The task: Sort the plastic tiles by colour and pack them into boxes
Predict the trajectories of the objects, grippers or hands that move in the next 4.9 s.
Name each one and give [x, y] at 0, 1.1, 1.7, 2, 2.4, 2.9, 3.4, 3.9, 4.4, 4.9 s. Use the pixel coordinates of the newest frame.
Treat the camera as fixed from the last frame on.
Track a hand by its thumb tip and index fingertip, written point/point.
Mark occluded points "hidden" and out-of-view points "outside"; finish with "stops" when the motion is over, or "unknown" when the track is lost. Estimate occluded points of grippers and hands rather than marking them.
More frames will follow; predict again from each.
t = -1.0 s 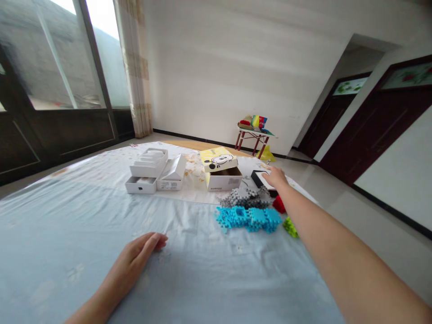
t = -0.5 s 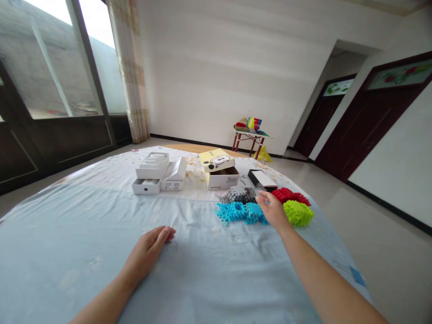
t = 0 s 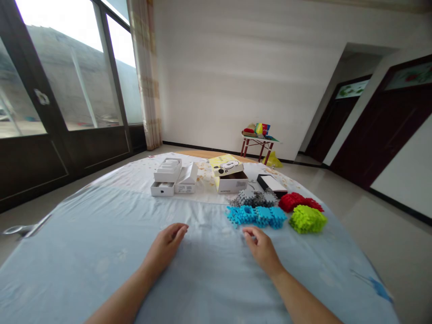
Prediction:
long white box: [187, 177] [191, 174] [195, 192] stops
shallow white open box: [168, 174] [168, 174] [168, 174] [168, 174] [168, 174] [169, 171] [167, 172] [167, 189] [214, 249] [216, 249]
white moulded plastic insert: [169, 166] [169, 166] [169, 166] [169, 166] [169, 166] [169, 166] [168, 168] [165, 182] [212, 239] [214, 238]
left hand: [186, 228]/[189, 231] [193, 192]/[190, 188] [189, 211]/[187, 202] [180, 201]/[172, 193] [168, 195]/[166, 185] [174, 175]/[150, 169] [172, 177]/[147, 169] [157, 213]/[132, 185] [193, 265]/[188, 223] [197, 209]/[199, 205]

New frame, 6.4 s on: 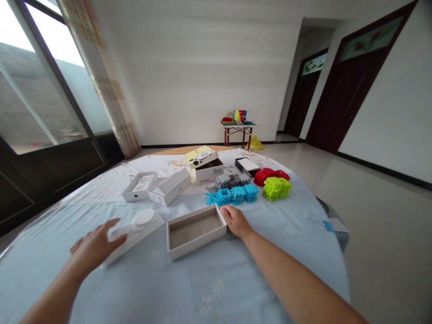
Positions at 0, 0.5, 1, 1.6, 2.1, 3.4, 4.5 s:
shallow white open box: [196, 231] [189, 236] [189, 236] [188, 237] [181, 237] [182, 237] [189, 237]
solid blue square tile: hidden hidden hidden hidden [241, 190] [243, 193] [171, 242]
left hand: [127, 230]/[118, 221] [165, 214]/[166, 219] [182, 197]/[182, 200] [168, 222]/[172, 220] [164, 220]/[167, 221] [165, 222]/[170, 223] [160, 219]/[170, 221]
right hand: [222, 209]/[218, 214] [243, 194]/[239, 193] [251, 184]/[254, 182] [249, 184]/[251, 184] [246, 185]/[245, 186] [243, 201]/[242, 186] [194, 223]/[192, 211]

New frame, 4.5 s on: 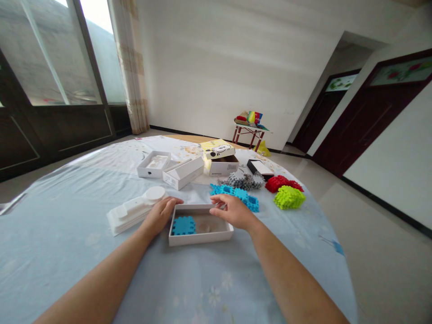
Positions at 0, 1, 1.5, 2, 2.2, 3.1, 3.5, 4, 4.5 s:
blue tile with large opening: [250, 201] [253, 202] [255, 202] [221, 208] [209, 218] [203, 225] [212, 226] [210, 225] [206, 224]
right hand: [212, 212]/[209, 200] [252, 210]/[252, 195] [253, 209]/[254, 195] [220, 222]/[218, 196] [209, 233]/[206, 206] [202, 229]/[199, 223] [214, 219]/[206, 214] [214, 233]/[211, 220] [210, 232]/[202, 218]

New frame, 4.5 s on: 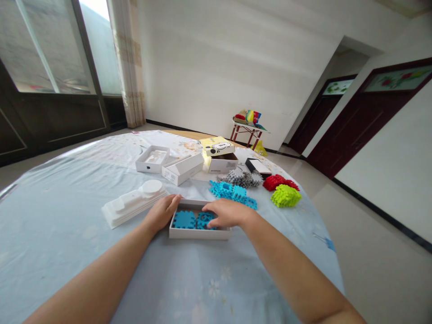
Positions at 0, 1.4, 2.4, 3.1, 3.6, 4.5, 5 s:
blue four-pane window tile: hidden [239, 193] [249, 199] [259, 196] [186, 215] [183, 219] [183, 219]
right hand: [210, 228]/[202, 213] [209, 235]/[194, 210] [256, 202]/[250, 189] [255, 201]/[258, 188] [181, 229]/[180, 203] [207, 220]/[196, 214] [209, 216]/[201, 212]

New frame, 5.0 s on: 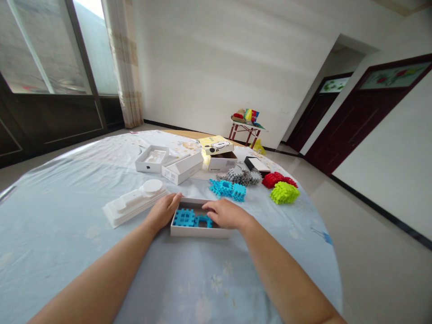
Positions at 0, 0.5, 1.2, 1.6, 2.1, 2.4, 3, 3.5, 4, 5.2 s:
solid blue square tile: [238, 191] [239, 189] [230, 185] [186, 212] stops
blue four-pane window tile: hidden hidden hidden [236, 193] [237, 192] [237, 191] [239, 192] [217, 208] [204, 217] [204, 218]
right hand: [209, 214]/[201, 210] [239, 195]/[240, 180] [226, 195]/[228, 177] [181, 230]/[181, 197] [230, 186]/[230, 179] [238, 197]/[241, 183] [238, 200]/[239, 186] [218, 223]/[211, 198] [209, 221]/[204, 206] [239, 203]/[237, 188]

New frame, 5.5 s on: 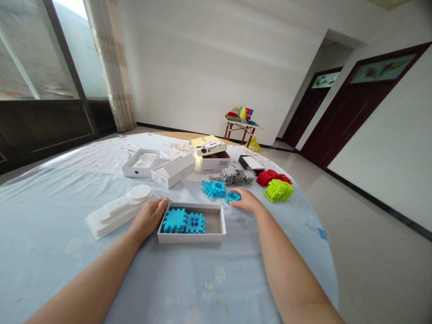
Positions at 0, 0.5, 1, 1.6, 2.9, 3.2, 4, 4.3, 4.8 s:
blue tile with large opening: [234, 196] [208, 209] [195, 220] [195, 220] hidden hidden hidden hidden hidden
solid blue square tile: hidden hidden hidden [233, 199] [195, 221] stops
right hand: [231, 204]/[230, 191] [210, 222]/[202, 198] [212, 207]/[207, 194] [234, 204]/[232, 193] [218, 196]/[219, 181] [215, 196]/[215, 181] [219, 198]/[219, 182] [217, 200]/[219, 182] [223, 204]/[219, 183]

